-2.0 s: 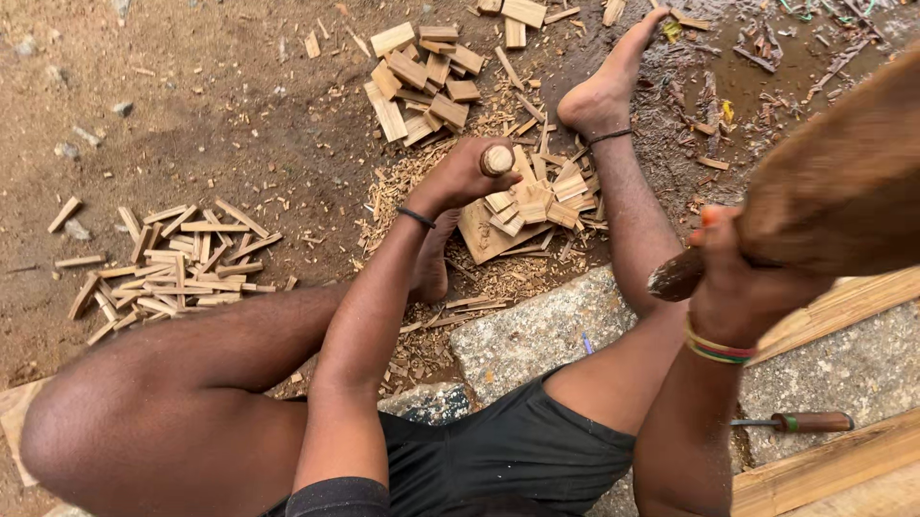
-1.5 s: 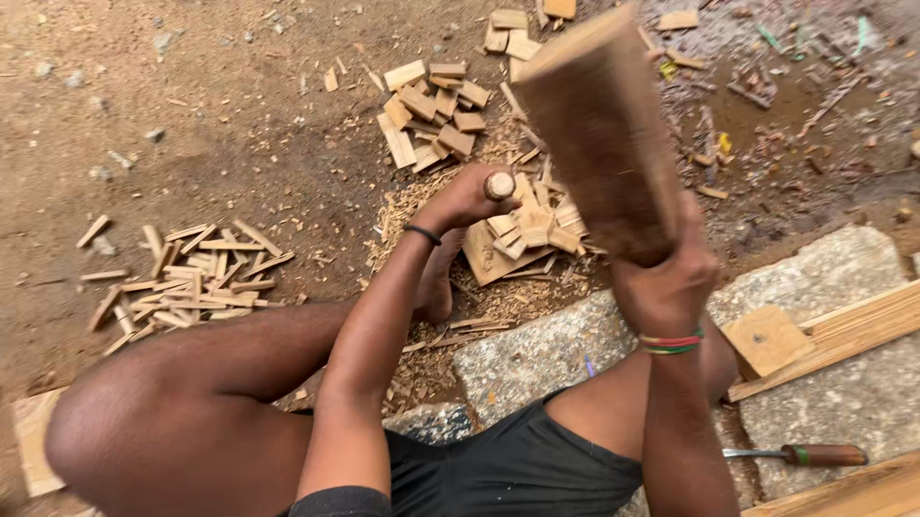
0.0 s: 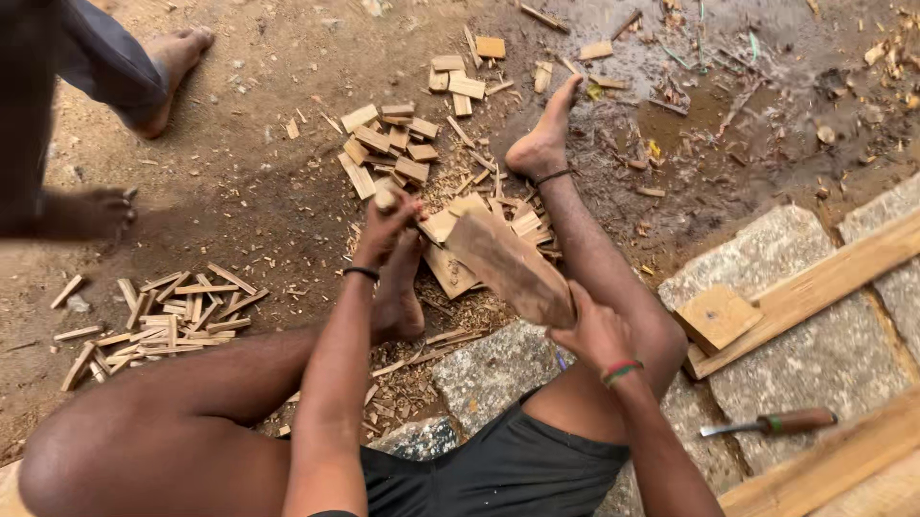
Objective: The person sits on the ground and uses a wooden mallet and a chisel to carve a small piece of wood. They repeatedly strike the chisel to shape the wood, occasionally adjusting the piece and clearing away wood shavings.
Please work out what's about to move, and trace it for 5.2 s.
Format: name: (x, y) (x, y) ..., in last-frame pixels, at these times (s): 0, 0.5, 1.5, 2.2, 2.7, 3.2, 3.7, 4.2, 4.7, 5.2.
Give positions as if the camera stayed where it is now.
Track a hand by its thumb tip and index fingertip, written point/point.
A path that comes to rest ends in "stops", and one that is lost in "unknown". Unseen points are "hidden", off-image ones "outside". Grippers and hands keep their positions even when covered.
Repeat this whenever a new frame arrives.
wooden mallet: (520, 276) (517, 357) (499, 346) stops
wide chisel with round wooden handle: (385, 201) (366, 183) (275, 271) (284, 265) (294, 269) (290, 282) (302, 277) (299, 261) (292, 251) (304, 234)
small pale wood offcut: hidden hidden (466, 221) (656, 49) stops
handful of split wood pieces: hidden hidden hidden (435, 241) (443, 241) (464, 254) (436, 145) (425, 151) stops
left hand: (422, 200)/(414, 197) (400, 204)/(392, 204) (291, 284)/(292, 267) (305, 284)/(296, 261) (306, 283)/(297, 268) (305, 294)/(298, 277) (315, 285)/(307, 274) (310, 270)/(311, 251) (311, 265)/(303, 246) (329, 249)/(315, 232)
right hand: (549, 330)/(571, 274) (541, 360)/(551, 340) (473, 232)/(475, 227) (453, 227)/(455, 215) (445, 289)/(428, 235) (464, 259)/(455, 235) (419, 148)/(430, 129) (472, 163)/(484, 135) (481, 263)/(513, 213) (496, 245)/(513, 225)

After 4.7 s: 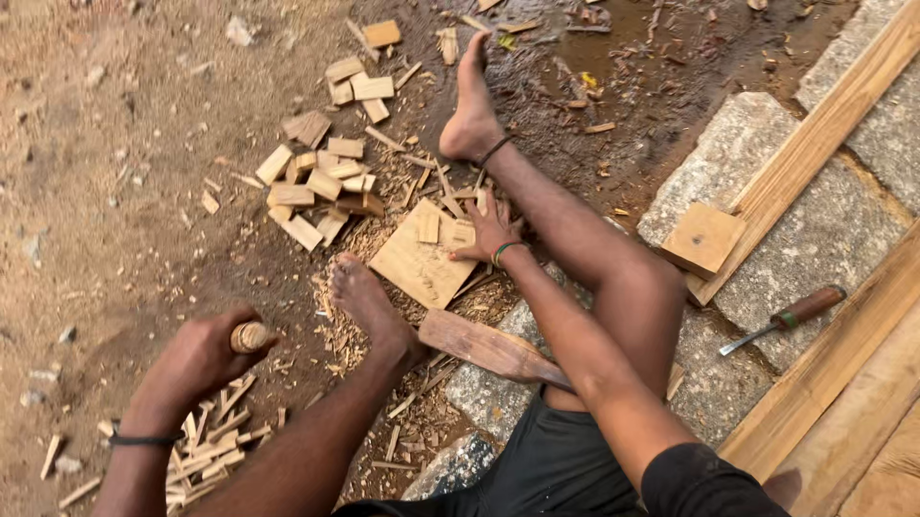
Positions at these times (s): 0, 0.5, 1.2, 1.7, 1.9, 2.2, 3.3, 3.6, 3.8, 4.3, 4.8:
wide chisel with round wooden handle: (249, 337) (255, 318) (267, 339) (258, 346) (256, 339) (252, 340) (259, 354) (264, 347) (254, 338) (225, 331) (228, 328)
handful of split wood pieces: (457, 234) (452, 228) (411, 203) (340, 173) (340, 173) (340, 173) (340, 173) hidden hidden hidden hidden
small rectangular wood piece: (428, 227) (428, 227) (428, 227) (428, 227) (428, 227) (416, 226) (414, 209) (352, 173) hidden hidden hidden
left hand: (274, 345)/(259, 326) (286, 324)/(266, 308) (284, 349)/(274, 331) (280, 357)/(268, 337) (282, 349)/(268, 330) (278, 348)/(264, 328) (279, 357)/(267, 338) (280, 353)/(271, 328) (277, 348)/(267, 325) (259, 341)/(241, 326) (260, 339)/(238, 326)
right hand: (450, 265)/(465, 203) (460, 241)/(469, 216) (397, 180)/(409, 183) (411, 144)/(417, 138) (428, 249)/(417, 213) (426, 245)/(421, 209) (411, 219)/(412, 190) (353, 185)/(358, 141) (398, 124)/(395, 87) (491, 296)/(486, 256) (489, 296)/(492, 278)

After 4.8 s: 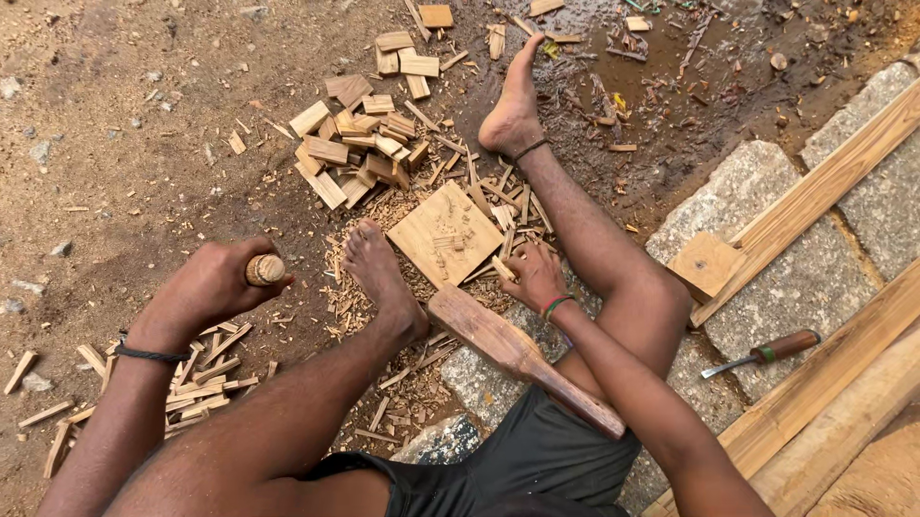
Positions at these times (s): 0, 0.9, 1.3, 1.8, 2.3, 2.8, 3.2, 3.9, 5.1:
wide chisel with round wooden handle: (264, 270) (280, 283) (273, 287) (276, 289) (281, 290) (289, 273) (291, 246) (267, 215) (304, 245)
thick wooden block: hidden hidden hidden hidden hidden hidden hidden (627, 366) (430, 212)
thin flat wood slat: (503, 267) (497, 267) (443, 263) (439, 236) (432, 225) (431, 161) hidden hidden hidden
left hand: (294, 286)/(273, 270) (303, 298)/(289, 279) (296, 298)/(286, 282) (300, 299)/(289, 282) (306, 302)/(294, 286) (312, 287)/(298, 269) (310, 263)/(299, 235) (309, 239)/(292, 229) (334, 259)/(315, 246)
right hand: (505, 290)/(510, 273) (491, 259)/(515, 263) (446, 269)/(468, 266) (438, 245)/(455, 243) (428, 230)/(447, 230) (431, 165)/(448, 183) (526, 208)/(529, 207) (612, 384)/(638, 355) (444, 225)/(435, 197)

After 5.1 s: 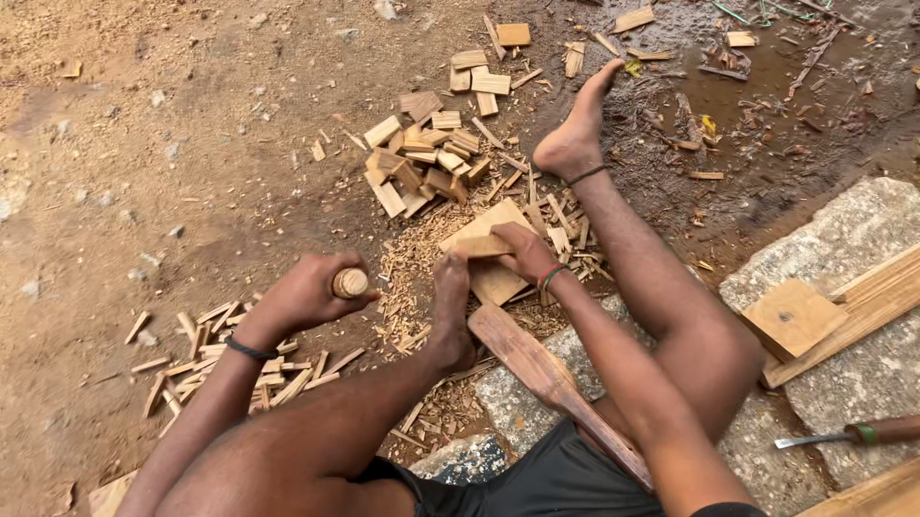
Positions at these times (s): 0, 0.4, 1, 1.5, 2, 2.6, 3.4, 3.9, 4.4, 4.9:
wooden mallet: (539, 371) (539, 371) (552, 365) (689, 338) (829, 376) outside outside (890, 345) (605, 259) (917, 351)
wide chisel with round wooden handle: (349, 283) (338, 290) (375, 209) (524, 187) (529, 226) (547, 250) (526, 244) (532, 241) (523, 245) (534, 240)
thick wooden block: (482, 247) (560, 254) stops
left hand: (376, 301)/(360, 283) (363, 307)/(350, 291) (411, 240)/(393, 197) (562, 213)/(540, 193) (561, 237)/(547, 231) (571, 260)/(555, 252) (557, 261)/(540, 255) (559, 260)/(543, 252) (554, 256)/(547, 244) (561, 261)/(541, 252)
right hand: (496, 258)/(490, 229) (516, 284)/(517, 237) (592, 422)/(603, 396) (696, 462)/(690, 429) (705, 449)/(705, 430) (787, 436)/(833, 434) (760, 402)/(826, 380) (788, 363)/(872, 342) (636, 327)/(680, 276) (917, 330)/outside

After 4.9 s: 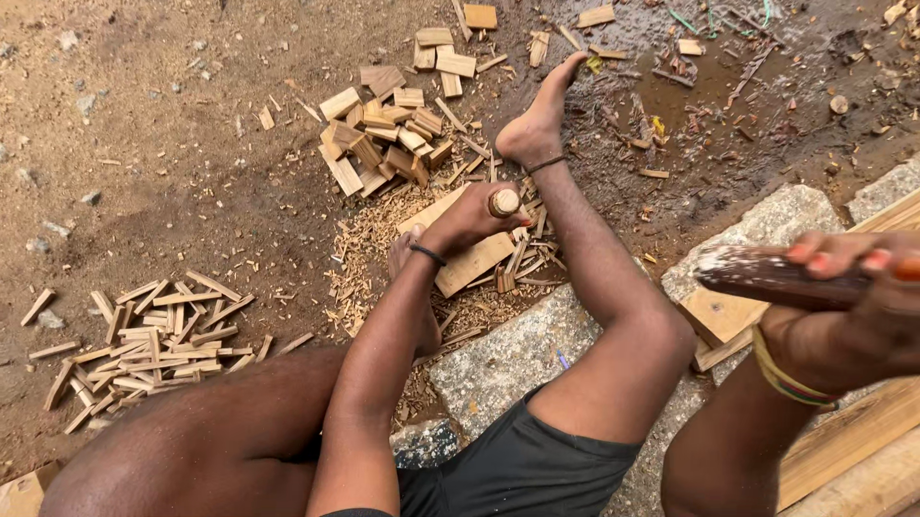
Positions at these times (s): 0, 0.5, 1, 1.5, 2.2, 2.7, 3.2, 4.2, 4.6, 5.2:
wooden mallet: (834, 280) (542, 220) (731, 267) (749, 274) (731, 272) (729, 269) (722, 270) (828, 277) (545, 225) (826, 205)
wide chisel with round wooden handle: (503, 203) (498, 202) (493, 201) (506, 215) (488, 208) (483, 206) (489, 207) (496, 205) (498, 201) (501, 197)
left hand: (528, 223)/(510, 214) (512, 248)/(502, 236) (526, 218)/(511, 212) (531, 231)/(511, 222) (517, 225)/(503, 220) (513, 219)/(496, 216) (520, 222)/(505, 217) (521, 221)/(506, 215) (523, 224)/(514, 196) (525, 214)/(512, 207)
right hand: (835, 269)/(841, 267) (572, 296)/(602, 263) (646, 334)/(658, 334) (653, 334)/(662, 335) (642, 336)/(649, 342) (639, 336)/(649, 341) (638, 335)/(650, 337) (742, 279)/(778, 266) (601, 278)/(633, 232) (715, 231)/(736, 228)

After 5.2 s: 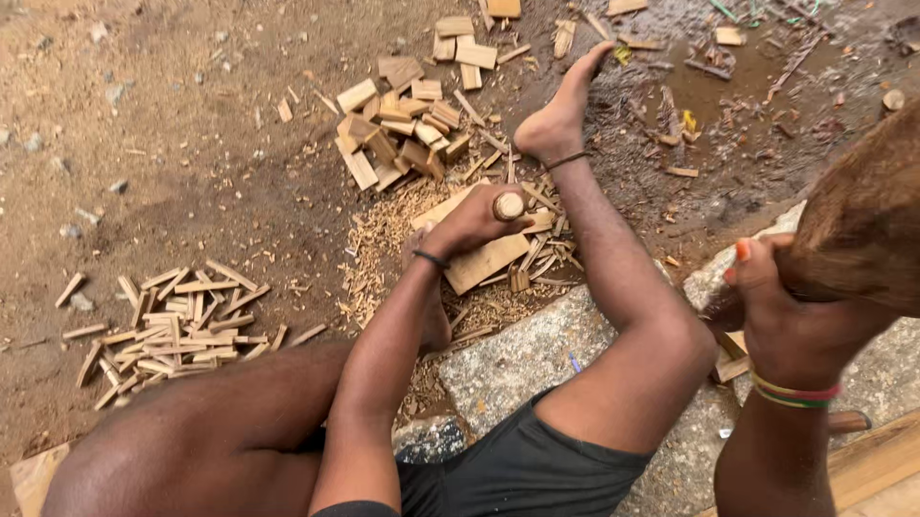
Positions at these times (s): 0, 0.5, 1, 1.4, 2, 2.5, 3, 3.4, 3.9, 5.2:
wooden mallet: (855, 230) (558, 246) (772, 287) (765, 276) (714, 278) (650, 283) (696, 276) (847, 349) (532, 230) (596, 219)
wide chisel with round wooden handle: (507, 207) (481, 228) (497, 219) (502, 222) (485, 212) (483, 211) (491, 215) (493, 211) hidden (487, 216)
left hand: (531, 225)/(519, 217) (522, 243)/(511, 236) (526, 236)/(511, 229) (526, 233)/(512, 226) (518, 229)/(502, 221) (513, 226)/(497, 220) (517, 233)/(498, 224) (519, 230)/(502, 222) (515, 230)/(513, 216) (513, 225)/(510, 213)
right hand: (728, 253)/(751, 252) (602, 324)/(636, 286) (668, 354)/(673, 363) (660, 348)/(668, 353) (641, 345)/(673, 332) (623, 355)/(665, 329) (630, 344)/(670, 325) (878, 339)/(853, 325) (583, 297)/(620, 249) (594, 314)/(633, 296)

